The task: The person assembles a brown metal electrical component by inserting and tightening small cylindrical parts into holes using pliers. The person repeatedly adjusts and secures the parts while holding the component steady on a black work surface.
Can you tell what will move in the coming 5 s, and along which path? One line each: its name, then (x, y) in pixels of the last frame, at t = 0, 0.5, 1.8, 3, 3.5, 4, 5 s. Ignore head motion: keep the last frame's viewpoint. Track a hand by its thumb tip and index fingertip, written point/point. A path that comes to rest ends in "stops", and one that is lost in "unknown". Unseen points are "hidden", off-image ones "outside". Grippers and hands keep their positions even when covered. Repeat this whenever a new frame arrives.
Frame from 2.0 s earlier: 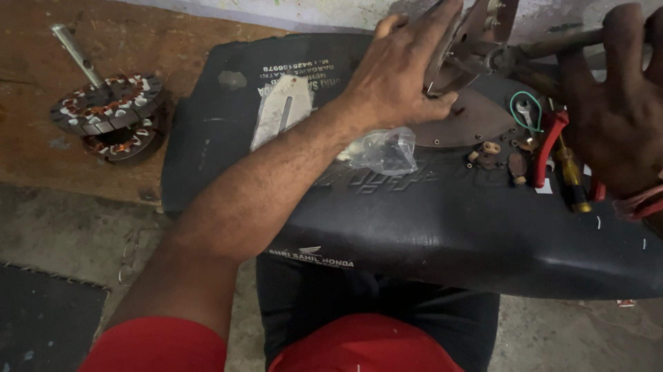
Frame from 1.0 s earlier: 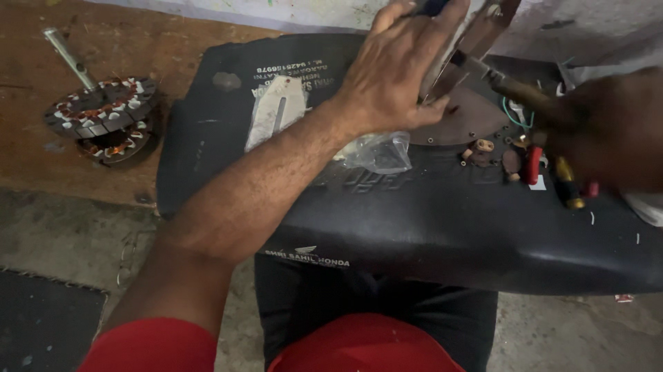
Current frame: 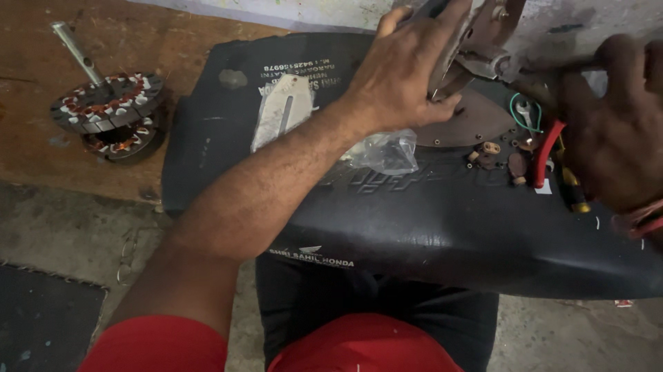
brown metal clothes iron body: (473, 36) (473, 37) (479, 48) (560, 30) (548, 45) (568, 40) (464, 33)
large dark-handled pliers: (539, 76) (540, 75) (536, 107) hidden (625, 152) stops
left hand: (458, 103)/outside (456, 102)/outside (456, 108)/(477, 3) (477, 89)/(531, 55) (438, 74)/outside unknown
right hand: (546, 108)/(576, 87) (540, 109)/(576, 88) (529, 141)/(523, 97) (650, 62)/(583, 6) (610, 55)/(592, 14) (570, 74)/(611, 5) (510, 60)/(519, 36)

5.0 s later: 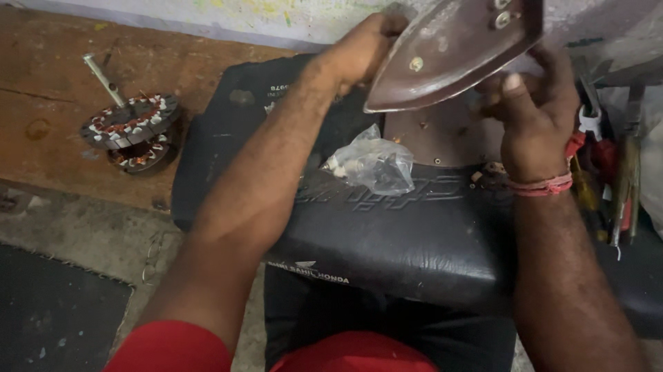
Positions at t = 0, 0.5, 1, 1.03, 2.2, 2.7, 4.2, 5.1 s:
brown metal clothes iron body: (464, 50) (435, 85) (440, 81) (440, 81) (433, 87) (434, 85) stops
left hand: (397, 52)/(415, 36) (384, 77)/(392, 64) (412, 36)/(406, 19) (416, 38)/(410, 21) (429, 61)/(418, 57) (427, 63)/(415, 58) stops
right hand: (510, 75)/(522, 50) (480, 102)/(489, 107) (454, 132)/(463, 132) (440, 148)/(448, 145) (373, 172)/(380, 173) (381, 179)/(380, 170) (491, 63)/(488, 53) (440, 167)/(435, 157)

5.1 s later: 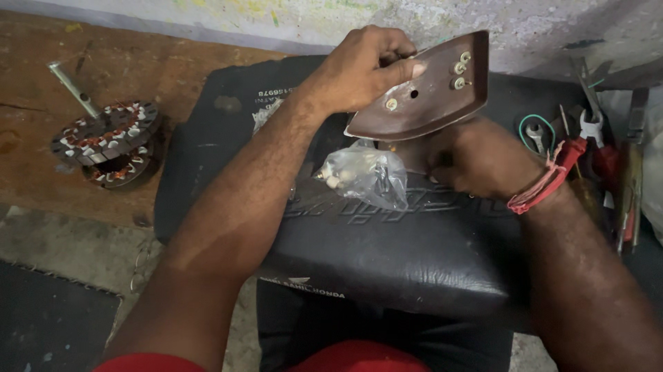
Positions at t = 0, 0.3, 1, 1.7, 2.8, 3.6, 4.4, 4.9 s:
small metal nut: (432, 174) hidden hidden (464, 60) (463, 57) (463, 54) hidden hidden
right hand: (440, 177)/(434, 166) (456, 136)/(457, 129) (483, 60)/(487, 54) (482, 69)/(482, 64) (484, 64)/(482, 60) (482, 61)/(480, 58) (482, 64)/(481, 59) (486, 68)/(482, 63)

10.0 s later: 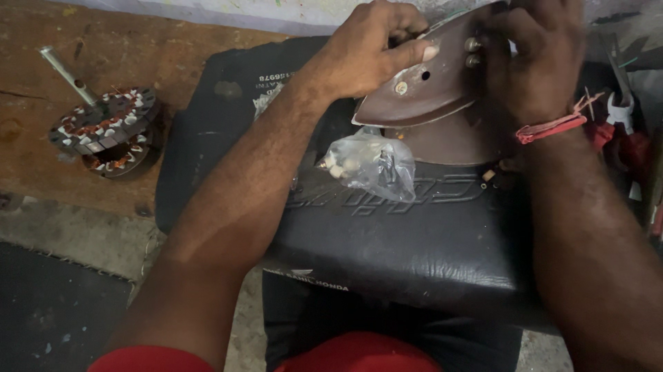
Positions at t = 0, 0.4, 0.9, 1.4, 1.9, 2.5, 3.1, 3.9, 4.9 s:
left hand: (434, 51)/(423, 45) (432, 51)/(423, 44) (434, 51)/(424, 43) (434, 52)/(424, 42) (434, 53)/(423, 47) (433, 52)/(422, 44) (433, 52)/(422, 43) (432, 52)/(423, 37) (436, 49)/(424, 32)

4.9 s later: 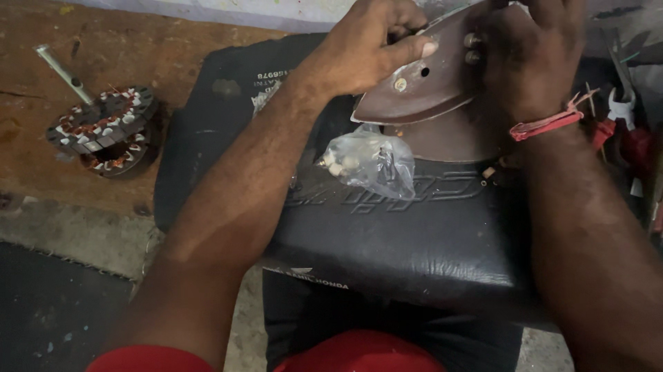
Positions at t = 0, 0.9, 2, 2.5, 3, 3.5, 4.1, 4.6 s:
large dark-handled pliers: (658, 186) (658, 186) (658, 186) (658, 186) (658, 186) (658, 186) outside outside
right hand: (507, 41)/(498, 33) (507, 37)/(501, 28) (505, 38)/(502, 24) (502, 37)/(500, 26) (501, 35)/(497, 26) (497, 35)/(495, 22) (628, 190)/(657, 208) (658, 174)/(651, 178)

